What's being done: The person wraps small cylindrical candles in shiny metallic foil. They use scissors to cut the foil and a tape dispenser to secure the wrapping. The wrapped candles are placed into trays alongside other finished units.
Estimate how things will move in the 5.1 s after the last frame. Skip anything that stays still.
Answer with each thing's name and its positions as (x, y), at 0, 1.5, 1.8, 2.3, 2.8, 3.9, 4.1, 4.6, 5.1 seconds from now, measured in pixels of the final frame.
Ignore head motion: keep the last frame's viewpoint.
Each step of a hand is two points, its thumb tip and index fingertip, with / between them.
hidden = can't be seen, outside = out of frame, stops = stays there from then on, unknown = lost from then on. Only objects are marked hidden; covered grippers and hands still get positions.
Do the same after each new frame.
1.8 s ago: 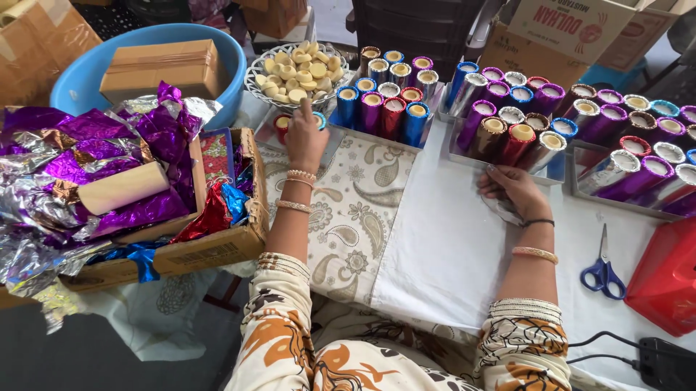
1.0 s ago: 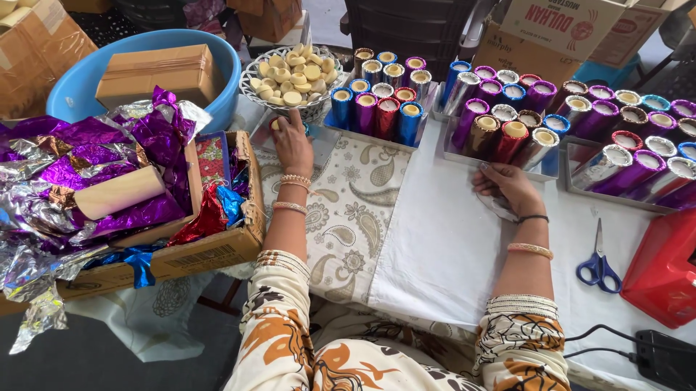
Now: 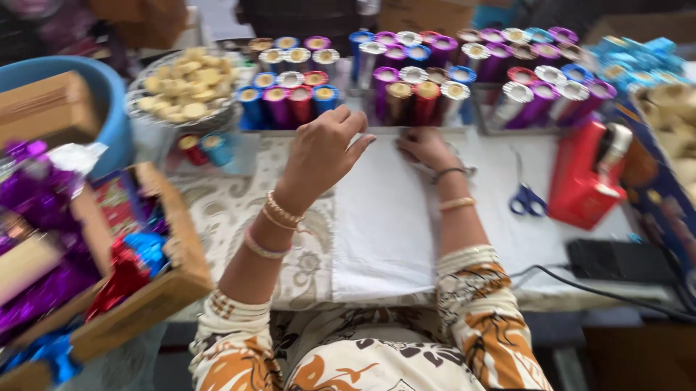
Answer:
small cream cylindrical candle: hidden outside outside (467, 119) (383, 138) (378, 139) (375, 137) (386, 143) (380, 134)
grey-white wiping cloth: (462, 168) (462, 168) (462, 168) (462, 168) (432, 153) (393, 169) (408, 157) (398, 155) (400, 163)
left hand: (372, 137)/(357, 129) outside outside (470, 122)/(473, 103) (376, 124)/(385, 123) (367, 112)/(377, 125) (363, 109)/(375, 124) (378, 119)/(384, 128) (371, 113)/(382, 124)
right hand: (397, 142)/(405, 150) (386, 164)/(400, 151) (390, 165)/(404, 153) (403, 171)/(402, 152) (430, 141)/(435, 131) (392, 153)/(383, 149) (408, 139)/(403, 134) (396, 139)/(394, 128) (395, 140)/(399, 139)

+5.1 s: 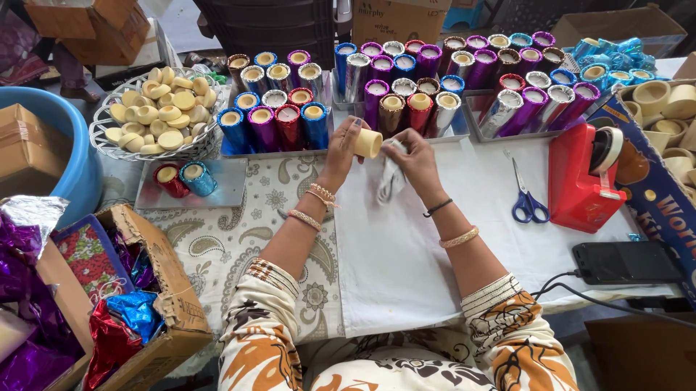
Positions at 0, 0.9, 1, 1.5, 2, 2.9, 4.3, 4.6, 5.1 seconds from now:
small cream cylindrical candle: (367, 143) (365, 147) (360, 137) (388, 148) (391, 143) (394, 145) (380, 148) (381, 153) (389, 143)
grey-white wiping cloth: (389, 172) (389, 177) (393, 166) (404, 158) (406, 129) (409, 131) (396, 149) (388, 143) (405, 164)
left hand: (357, 122)/(368, 133) (354, 122)/(359, 132) (351, 120)/(354, 127) (392, 145)/(395, 134) (396, 148)/(392, 124) (399, 158)/(395, 140) (383, 160)/(385, 130) (386, 168)/(387, 133) (392, 161)/(387, 130)
right hand: (382, 148)/(386, 147) (383, 163)/(378, 157) (394, 148)/(388, 144) (408, 128)/(401, 136) (410, 130)/(396, 114) (415, 128)/(396, 127) (390, 154)/(391, 147) (394, 139)/(394, 136) (403, 138)/(396, 140)

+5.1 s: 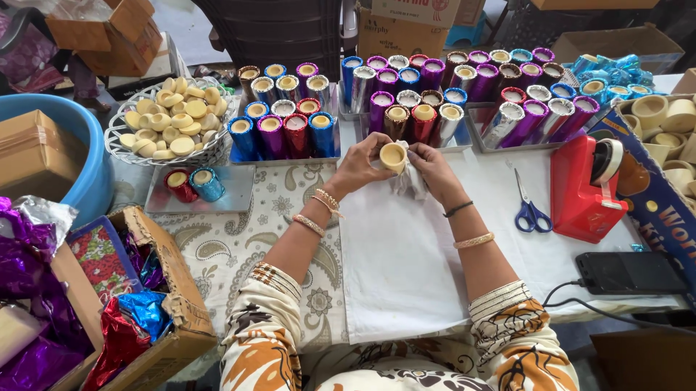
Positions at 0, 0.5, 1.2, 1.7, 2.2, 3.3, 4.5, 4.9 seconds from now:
small cream cylindrical candle: (393, 156) (380, 144) (379, 173) (398, 190) stops
grey-white wiping cloth: (409, 177) (406, 184) (452, 173) (493, 185) stops
blue foil sheet with silver back: (144, 312) (144, 312) (144, 312) (144, 312) (144, 312) (150, 306) (267, 270) (274, 250)
crumpled red foil sheet: (120, 339) (120, 339) (120, 339) (120, 339) (120, 339) (120, 339) (247, 319) (283, 294)
left hand: (396, 174)/(391, 143) (389, 158)/(376, 130) (387, 186)/(388, 161) (410, 181)/(411, 154) (432, 278)/(435, 270) (155, 291)/(163, 270) (267, 250)/(258, 224) (283, 235)/(266, 213)
right hand: (407, 151)/(400, 153) (403, 177)/(414, 166) (459, 175)/(462, 162) (429, 162)/(443, 166) (430, 159)/(445, 168) (428, 164)/(438, 166) (287, 229)/(283, 213) (303, 244)/(300, 226)

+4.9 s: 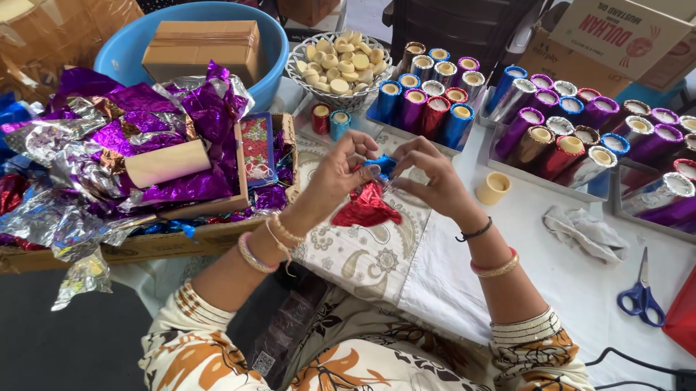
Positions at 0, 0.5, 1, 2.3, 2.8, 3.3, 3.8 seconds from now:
blue foil sheet with silver back: (380, 168) (414, 182) (420, 195) (440, 183) (466, 185) (472, 148) (471, 171)
crumpled red foil sheet: (365, 209) (391, 210) (374, 202) hidden (247, 202) stops
left hand: (380, 172)/(376, 150) (398, 205)/(387, 169) (369, 204)/(379, 192) (303, 216)/(271, 218) (386, 207)/(371, 179) (467, 123)/(464, 115) (456, 141)/(452, 139)
right hand: (390, 188)/(396, 172) (430, 150)/(435, 153) (437, 147)/(442, 146) (454, 147)/(460, 136) (473, 141)/(478, 130) (504, 146)/(507, 139) (524, 145)/(527, 146)

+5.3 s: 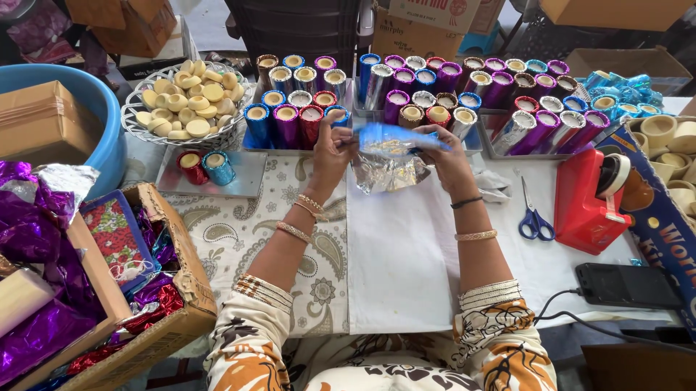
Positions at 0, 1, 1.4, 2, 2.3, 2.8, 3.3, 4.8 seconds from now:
left hand: (360, 145)/(348, 115) (348, 146)/(359, 145) (366, 148)/(354, 123) (358, 142)/(350, 124) (359, 144)/(353, 125) (355, 143)/(347, 123) (359, 142)/(351, 124) (349, 138)/(347, 128)
right hand: (417, 142)/(417, 133) (416, 145)/(417, 128) (417, 143)/(415, 133) (429, 136)/(424, 128) (436, 130)/(432, 126) (425, 138)/(422, 130) (429, 134)/(431, 131) (405, 145)/(406, 145)

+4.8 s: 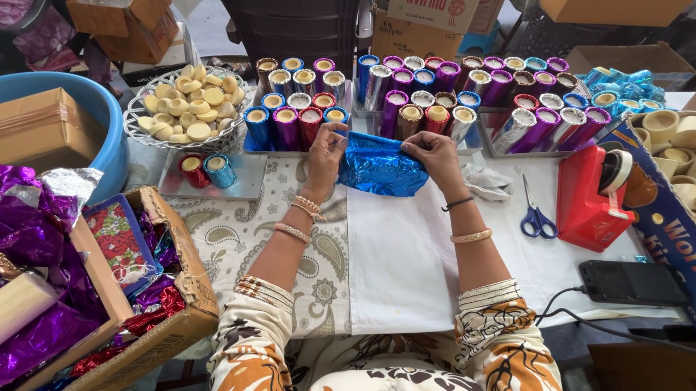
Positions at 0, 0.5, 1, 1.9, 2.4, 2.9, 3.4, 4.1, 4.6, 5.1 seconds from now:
blue foil sheet with silver back: (382, 165) (391, 183) (388, 178) (382, 195) (373, 203) (368, 208) (370, 211) (373, 199) (358, 163) (352, 165)
blue-handled scissors: (535, 215) (535, 215) (535, 215) (541, 214) (521, 184) (447, 227) (444, 233) (431, 227) (419, 188) (412, 183)
left hand: (347, 139)/(345, 129) (401, 171)/(400, 139) (400, 171)/(395, 161) (396, 187)/(395, 176) (386, 191)/(392, 179) (383, 194)/(391, 180) (388, 201)/(396, 187) (389, 208)/(394, 199) (380, 182)/(377, 173) (371, 179)/(371, 173)
right hand: (403, 145)/(404, 144) (394, 157)/(399, 153) (492, 156)/(492, 158) (549, 222)/(550, 205) (498, 196)/(510, 162) (471, 256)/(441, 238) (468, 251)/(440, 247) (450, 247)/(430, 235) (441, 203)/(418, 190) (430, 200)/(411, 190)

